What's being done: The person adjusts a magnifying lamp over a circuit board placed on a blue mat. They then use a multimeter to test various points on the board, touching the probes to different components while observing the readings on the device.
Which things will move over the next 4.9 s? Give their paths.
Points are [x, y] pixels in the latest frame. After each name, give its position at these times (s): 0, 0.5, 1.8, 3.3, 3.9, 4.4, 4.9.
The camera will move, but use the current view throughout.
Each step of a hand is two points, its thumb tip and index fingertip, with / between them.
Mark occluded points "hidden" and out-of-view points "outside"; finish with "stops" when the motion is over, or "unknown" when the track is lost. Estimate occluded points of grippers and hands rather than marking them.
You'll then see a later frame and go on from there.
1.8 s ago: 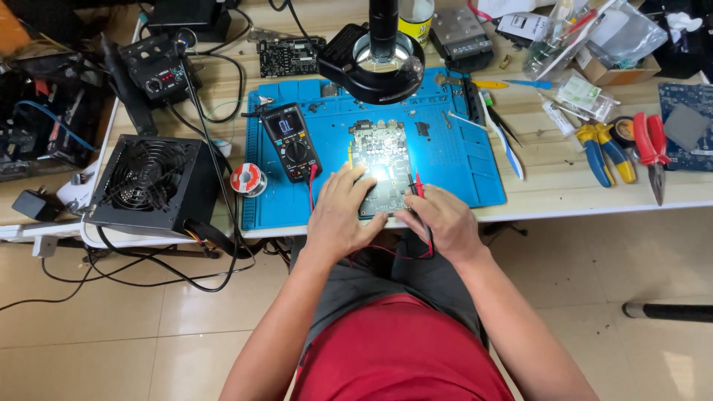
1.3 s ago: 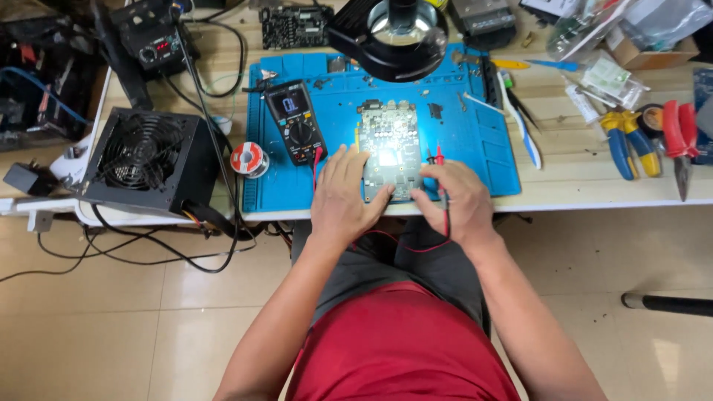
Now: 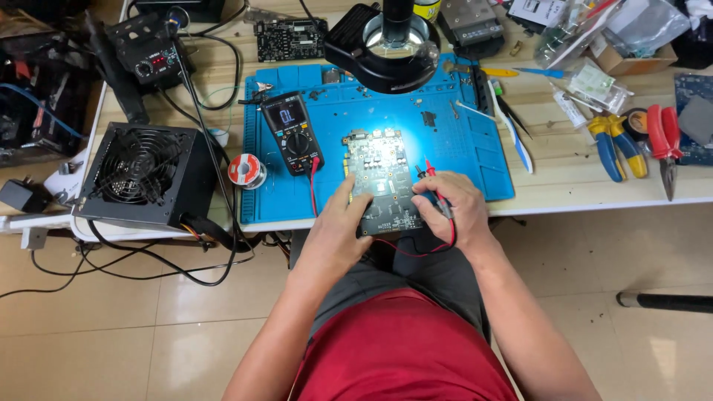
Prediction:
red multimeter probe: [437, 186] [437, 184] [437, 182] [442, 184] [450, 186] [447, 186] [443, 224]
black multimeter probe: [430, 188] [429, 184] [429, 183] [434, 185] [444, 191] [441, 192] [434, 228]
left hand: [370, 239]/[371, 196] [369, 235]/[368, 194] [382, 229]/[371, 190] [385, 232]/[372, 193] [385, 236]/[374, 197] [383, 236]/[375, 198] [391, 236]/[389, 211]
right hand: [415, 197]/[417, 191] [414, 197]/[416, 188] [417, 194]/[418, 185] [422, 194]/[421, 188] [432, 199]/[428, 192] [427, 200]/[424, 193] [422, 230]/[423, 211]

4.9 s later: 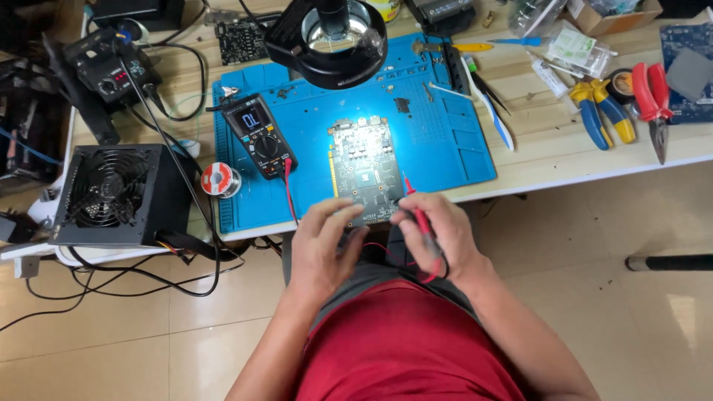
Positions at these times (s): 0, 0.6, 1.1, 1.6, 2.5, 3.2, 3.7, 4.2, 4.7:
red multimeter probe: [419, 214] [399, 236] [432, 240] [427, 211] [368, 227] [338, 221] [379, 279] [386, 297] [298, 255]
black multimeter probe: [410, 218] [383, 255] [324, 238] [364, 221] [408, 233] [381, 266] [404, 249] [426, 234] [515, 210]
left hand: [368, 231]/[362, 206] [370, 248]/[374, 237] [315, 217]/[317, 211] [350, 222]/[349, 208] [362, 265]/[380, 248] [363, 250]/[345, 241] [392, 290]/[401, 284] [382, 325]/[398, 296] [310, 265]/[319, 266]
right hand: [398, 223]/[397, 202] [375, 266]/[389, 222] [415, 261]/[412, 231] [436, 234]/[416, 192] [416, 235]/[418, 190] [395, 269]/[380, 255] [384, 283]/[372, 261] [428, 239]/[424, 232] [516, 216]/[510, 204]

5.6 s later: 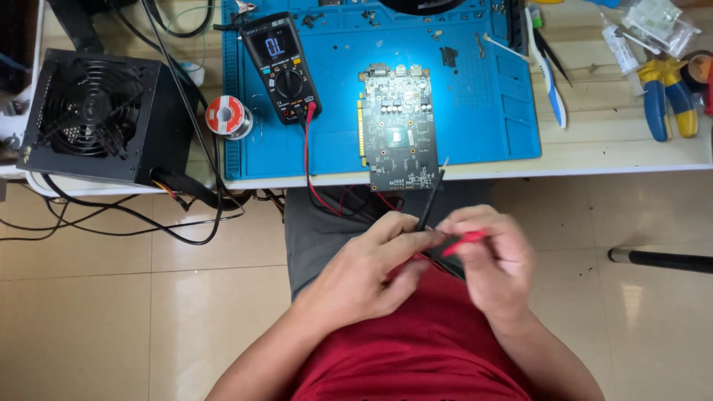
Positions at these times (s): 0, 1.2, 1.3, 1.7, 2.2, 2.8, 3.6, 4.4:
red multimeter probe: [466, 241] [457, 196] [475, 167] [472, 70] [447, 82] [439, 85] stops
black multimeter probe: [429, 206] [387, 254] [374, 195] [378, 90] [378, 95] [376, 95] [388, 105] [397, 115]
left hand: [417, 260]/[440, 244] [420, 224]/[428, 214] [404, 180]/[412, 165] [403, 89]/[390, 79] [400, 92]/[395, 82] [398, 92]/[395, 83] [407, 95]/[404, 86] [412, 97]/[409, 88]
right hand: [467, 243]/[460, 222] [465, 209]/[444, 183] [482, 182]/[476, 152] [453, 85]/[453, 53] [431, 81]/[427, 73] [429, 84]/[423, 82] stops

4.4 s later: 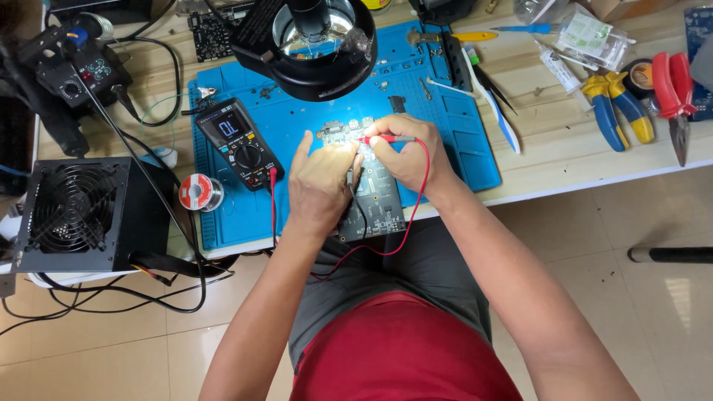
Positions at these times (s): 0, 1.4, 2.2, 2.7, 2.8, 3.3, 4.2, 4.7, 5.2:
black multimeter probe: [351, 170] [367, 178] [365, 163] [363, 164] [362, 164] [358, 164] [364, 170] stops

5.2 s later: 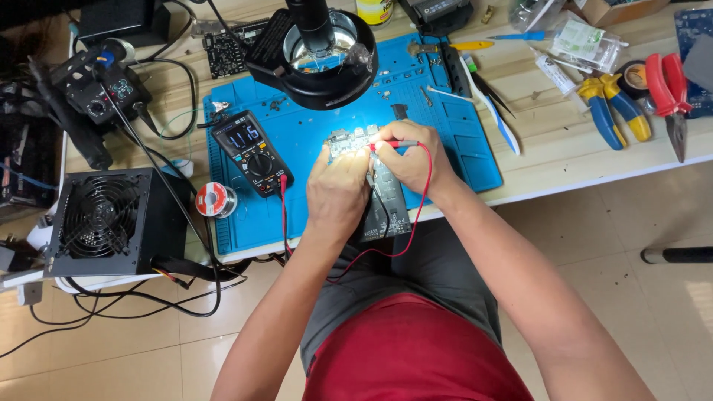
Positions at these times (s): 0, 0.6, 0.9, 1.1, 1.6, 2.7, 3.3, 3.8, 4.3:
black multimeter probe: [370, 176] [371, 172] [373, 168] [374, 168] [376, 163] [367, 157] stops

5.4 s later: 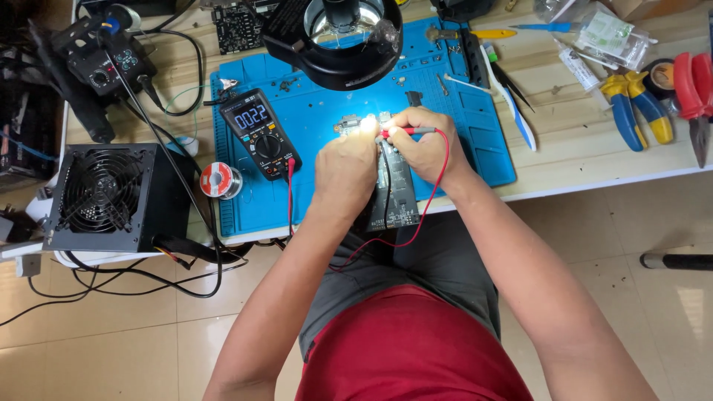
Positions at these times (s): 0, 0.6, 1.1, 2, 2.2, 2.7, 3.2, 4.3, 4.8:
black multimeter probe: [379, 145] [379, 144] [349, 152] [354, 158] [354, 157] [355, 156] [357, 153] [359, 151] [352, 154]

